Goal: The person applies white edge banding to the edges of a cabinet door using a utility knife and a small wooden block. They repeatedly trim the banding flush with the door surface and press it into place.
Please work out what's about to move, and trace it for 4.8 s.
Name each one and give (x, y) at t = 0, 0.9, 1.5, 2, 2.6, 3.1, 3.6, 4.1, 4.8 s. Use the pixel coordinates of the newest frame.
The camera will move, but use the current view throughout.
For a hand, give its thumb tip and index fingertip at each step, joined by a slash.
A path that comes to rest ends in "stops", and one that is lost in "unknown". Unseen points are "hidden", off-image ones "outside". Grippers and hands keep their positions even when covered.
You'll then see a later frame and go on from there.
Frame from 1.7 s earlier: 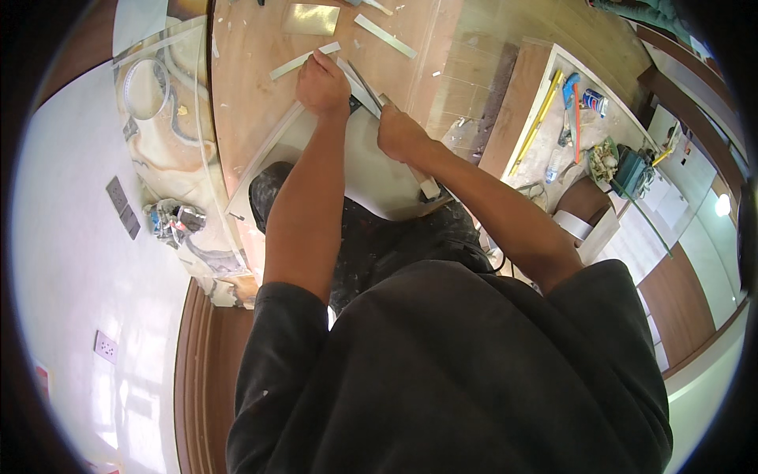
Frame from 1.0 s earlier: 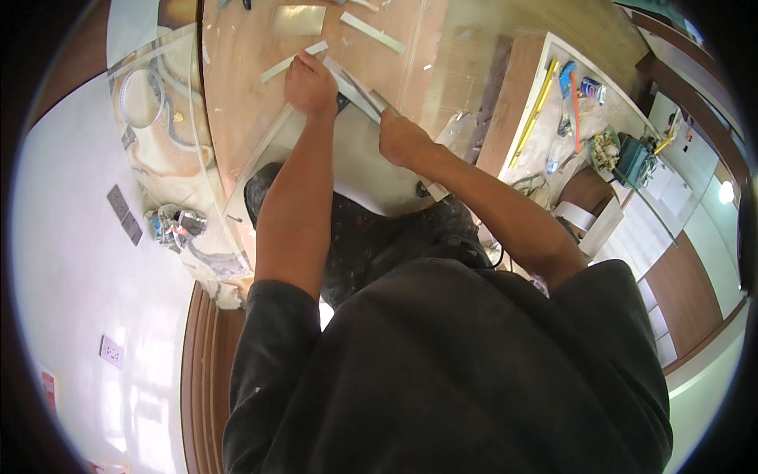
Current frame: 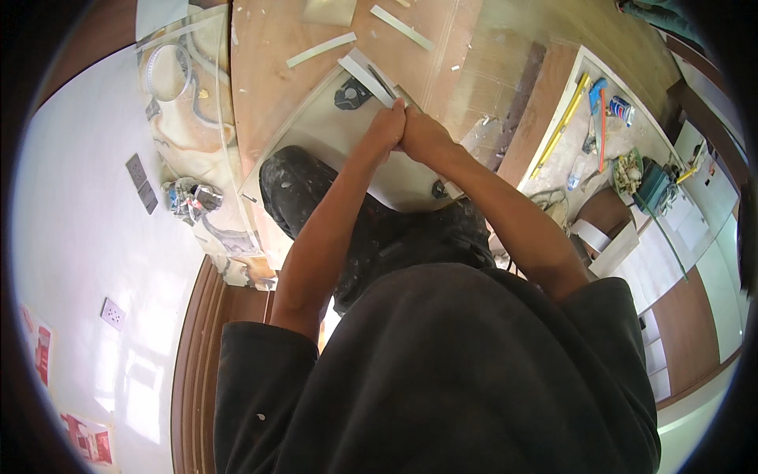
metal file with wooden handle: (405, 115) (416, 130) (429, 152) (434, 159) (433, 155) (436, 158) (429, 159) (425, 158) (395, 106)
left hand: (399, 98)/(412, 119) (411, 120)/(413, 141) (429, 139)/(421, 159) (433, 146)/(426, 166) (434, 144)/(426, 165) (436, 147)/(430, 164) (433, 152)/(426, 168) (425, 149)/(423, 169) (391, 89)/(402, 101)
right hand: (399, 138)/(411, 120) (413, 151)/(421, 137) (428, 172)/(436, 160) (435, 180)/(441, 167) (433, 178)/(438, 159) (435, 177)/(441, 158) (433, 180)/(438, 169) (428, 178)/(434, 168) (390, 113)/(398, 107)

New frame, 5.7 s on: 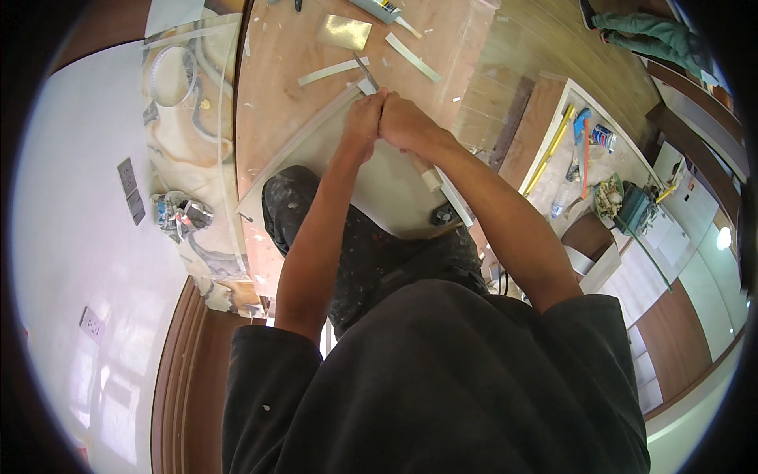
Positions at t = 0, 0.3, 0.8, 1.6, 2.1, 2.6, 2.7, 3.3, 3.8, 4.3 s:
metal file with wooden handle: (390, 113) (389, 111) (392, 115) (396, 116) (398, 117) (398, 115) (396, 114) (391, 112) (398, 118) (408, 136)
left hand: (384, 88)/(396, 103) (383, 91)/(395, 104) (387, 92)/(401, 102) (388, 95)/(402, 111) (390, 98)/(399, 115) (389, 96)/(399, 111) (391, 97)/(397, 111) (384, 89)/(397, 105) (392, 101)/(399, 110) (397, 112)/(406, 128)
right hand: (380, 118)/(390, 113) (374, 127)/(388, 117) (381, 128)/(392, 118) (382, 132)/(397, 121) (384, 127)/(398, 120) (381, 128)/(393, 115) (382, 127)/(396, 115) (374, 131)/(386, 110) (380, 136)/(395, 119) (396, 144)/(405, 132)

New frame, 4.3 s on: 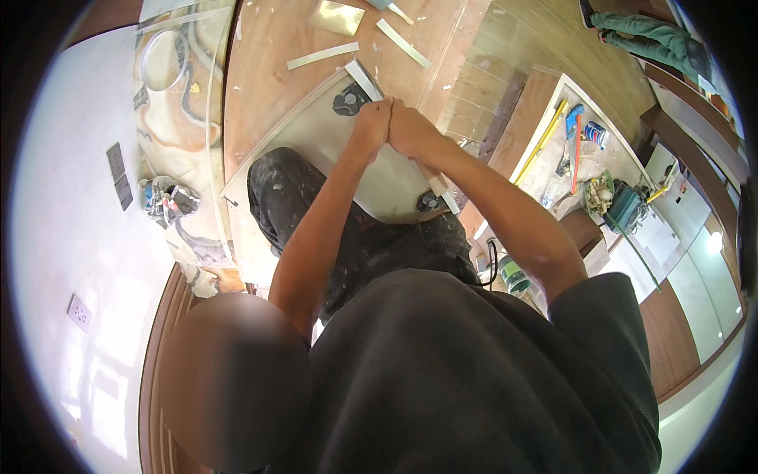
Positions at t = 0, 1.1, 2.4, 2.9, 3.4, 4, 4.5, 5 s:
metal file with wooden handle: (397, 121) (403, 138) (447, 149) (451, 137) (470, 111) (374, 87) (335, 71) (311, 67)
left hand: (387, 96)/(395, 112) (401, 118)/(405, 132) (367, 93)/(356, 68) (448, 141)/(458, 128) (385, 97)/(358, 77) (353, 68)/(340, 64) (359, 67)/(347, 60) (359, 65)/(351, 64)
right hand: (384, 127)/(394, 117) (400, 143)/(405, 133) (444, 163)/(447, 149) (516, 170)/(501, 132) (448, 100)/(460, 112) (366, 82)/(376, 89) (315, 66)/(326, 67) (291, 65)/(304, 65)

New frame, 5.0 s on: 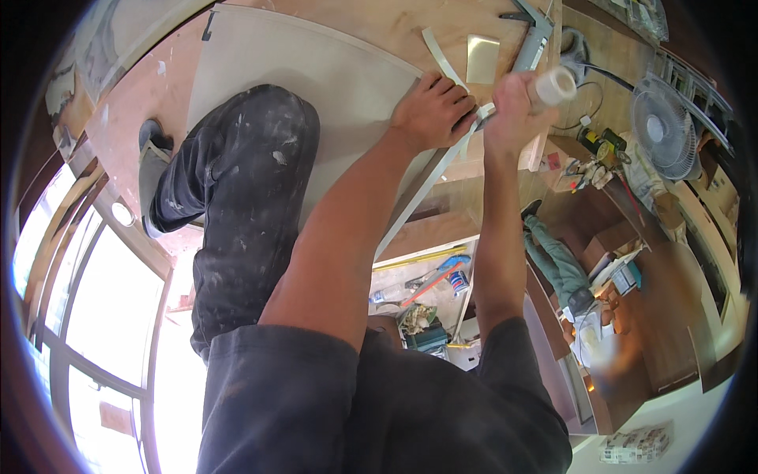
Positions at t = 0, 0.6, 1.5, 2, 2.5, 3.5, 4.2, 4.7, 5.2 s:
metal file with wooden handle: (512, 101) (512, 103) (523, 120) (520, 120) (517, 119) (523, 124) (611, 165) (509, 278) (502, 236)
left hand: (473, 117)/(468, 105) (471, 118)/(469, 103) (471, 118)/(468, 104) (473, 120)/(470, 106) (472, 121)/(471, 106) (472, 122)/(471, 106) (468, 122)/(469, 104) (456, 113)/(464, 96) (456, 88)/(448, 85)
right hand: (509, 76)/(508, 89) (509, 80)/(509, 86) (527, 87)/(525, 104) (527, 93)/(523, 108) (519, 90)/(518, 95) (528, 97)/(523, 109) (639, 204)/(622, 179) (507, 307)/(492, 286) (485, 256)/(483, 245)

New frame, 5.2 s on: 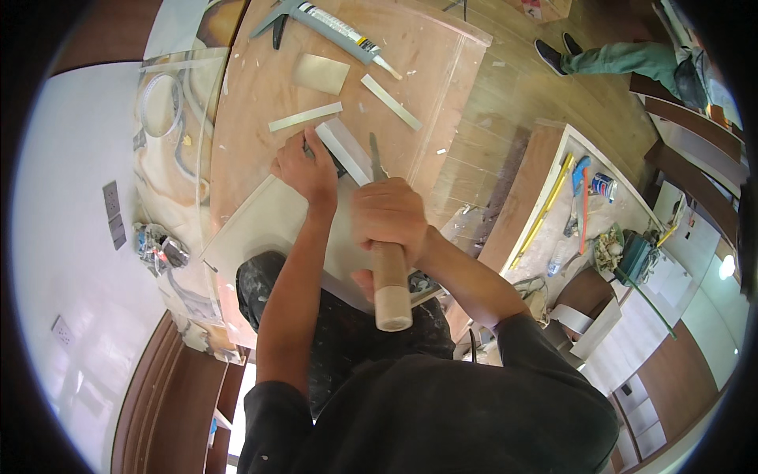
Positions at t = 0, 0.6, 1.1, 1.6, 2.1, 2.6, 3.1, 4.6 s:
metal file with wooden handle: (384, 213) (311, 179) (492, 119) (546, 264) (535, 266) (536, 266) (535, 273) (379, 223)
left hand: (309, 132)/(309, 136) (317, 136)/(310, 141) (310, 128)/(309, 122) (309, 131)/(309, 126) (314, 130)/(316, 127) (319, 133)/(320, 130) (314, 127)/(321, 119) (329, 151)/(353, 163)
right hand: (350, 268)/(376, 242) (273, 245)/(292, 212) (438, 128)/(457, 109) (549, 255)/(543, 265) (536, 265)/(530, 271) (536, 263)/(531, 271) (535, 270)/(530, 276) (435, 339)/(433, 268)

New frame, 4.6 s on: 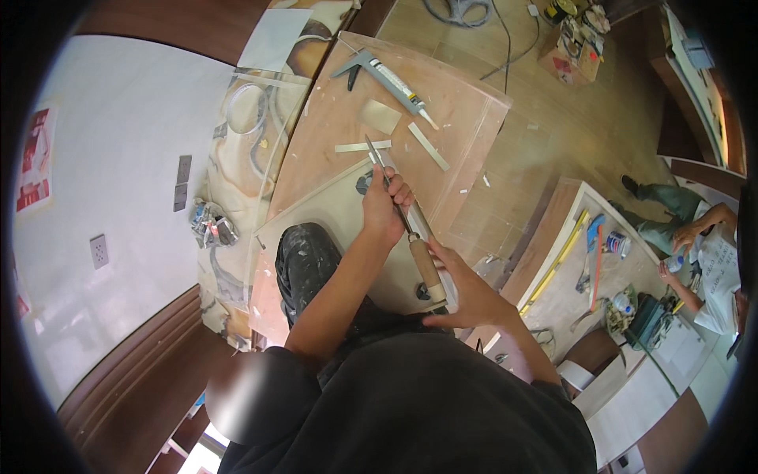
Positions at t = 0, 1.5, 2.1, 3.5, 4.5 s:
metal file with wooden handle: (405, 220) (397, 170) (400, 171) (400, 177) (398, 181)
left hand: (381, 166)/(395, 176) (379, 157)/(379, 156) stops
right hand: (427, 303)/(432, 244) (398, 180)/(403, 174) (399, 180)/(404, 174) (397, 188)/(405, 188) (389, 187)/(399, 189)

